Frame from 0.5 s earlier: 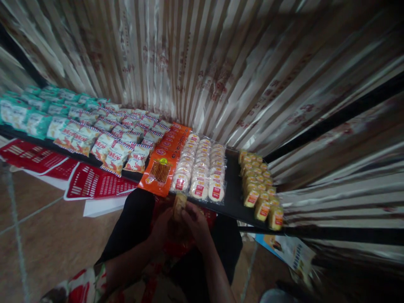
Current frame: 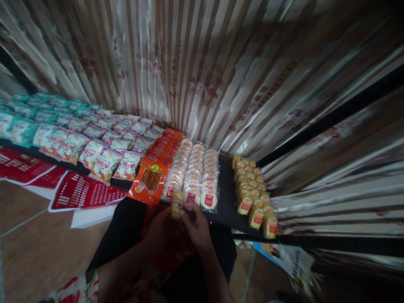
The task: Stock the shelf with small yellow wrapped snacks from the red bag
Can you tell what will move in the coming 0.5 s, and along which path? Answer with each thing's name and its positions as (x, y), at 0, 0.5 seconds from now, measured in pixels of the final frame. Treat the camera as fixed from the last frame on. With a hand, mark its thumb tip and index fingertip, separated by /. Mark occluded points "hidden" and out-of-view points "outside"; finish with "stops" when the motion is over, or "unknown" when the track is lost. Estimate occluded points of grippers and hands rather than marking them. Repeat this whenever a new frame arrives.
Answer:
small yellow wrapped snack: (177, 205) (187, 194)
right hand: (182, 211)/(183, 208) (191, 205)/(189, 198)

